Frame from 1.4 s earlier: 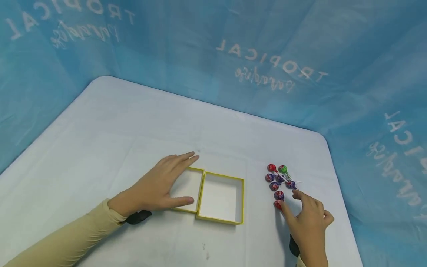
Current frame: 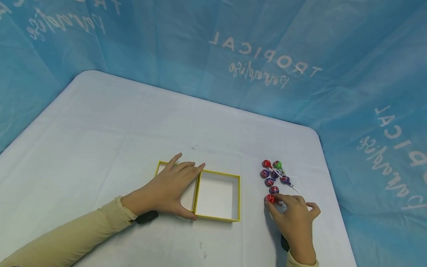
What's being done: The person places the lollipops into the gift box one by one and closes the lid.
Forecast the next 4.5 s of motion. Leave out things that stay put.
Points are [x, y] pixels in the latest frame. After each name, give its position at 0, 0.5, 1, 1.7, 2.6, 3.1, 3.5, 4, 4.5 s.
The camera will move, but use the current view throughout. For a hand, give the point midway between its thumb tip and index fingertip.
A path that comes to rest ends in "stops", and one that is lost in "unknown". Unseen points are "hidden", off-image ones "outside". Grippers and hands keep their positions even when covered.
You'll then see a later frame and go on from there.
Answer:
red lollipop: [270, 199] [260, 193] [242, 192] [218, 198] [207, 202] stops
right hand: [271, 200] [262, 195] [243, 194] [218, 201] [206, 205] stops

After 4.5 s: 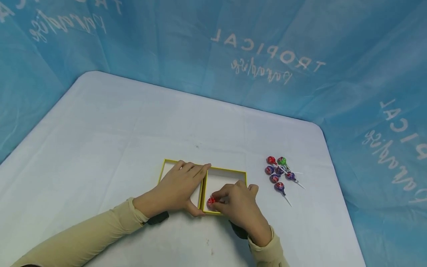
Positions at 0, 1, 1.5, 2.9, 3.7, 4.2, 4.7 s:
purple lollipop: [280, 186] hidden hidden [280, 186] [280, 186] [280, 182] [270, 183]
right hand: [212, 202] [255, 181] [279, 181] [284, 186] [284, 187] [282, 183] [273, 182]

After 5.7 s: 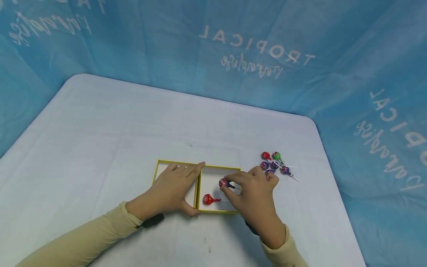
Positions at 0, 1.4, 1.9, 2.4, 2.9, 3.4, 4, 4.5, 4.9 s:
purple lollipop: [223, 183] [207, 189] stops
right hand: [223, 184] [207, 192] [205, 192] [205, 193] [209, 184] [228, 174] [258, 163] [281, 159] [283, 156]

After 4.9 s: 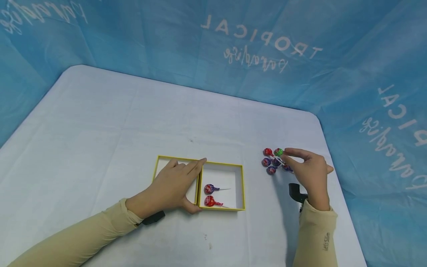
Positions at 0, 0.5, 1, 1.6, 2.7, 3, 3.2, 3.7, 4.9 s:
red lollipop: [268, 152] [268, 152] [268, 152] [269, 153] [269, 152] [269, 152] [268, 152] [269, 151] [255, 152]
right hand: [287, 153] [278, 152] [275, 152] [273, 153] [271, 152] [271, 152] [271, 152] [272, 151] [255, 153]

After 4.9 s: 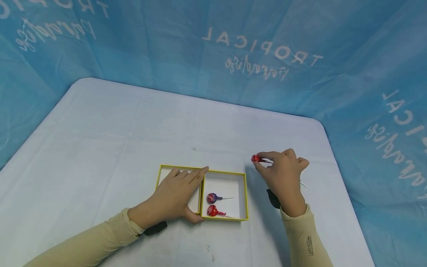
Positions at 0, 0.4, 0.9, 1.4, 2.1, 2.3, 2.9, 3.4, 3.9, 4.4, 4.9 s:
red lollipop: [256, 159] [242, 167] [227, 173] [219, 179] [216, 185] [215, 186] [212, 188] stops
right hand: [257, 160] [244, 168] [228, 176] [219, 182] [215, 188] [215, 190] [213, 192] [212, 192] [212, 191] [213, 189] [242, 172]

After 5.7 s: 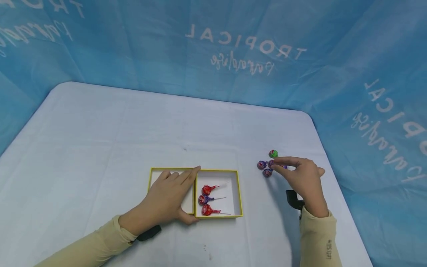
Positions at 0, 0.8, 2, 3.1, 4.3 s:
purple lollipop: [282, 169] [282, 169] [282, 168] [272, 164] [240, 167]
right hand: [276, 165] [290, 168] [286, 169] [280, 166] [244, 170]

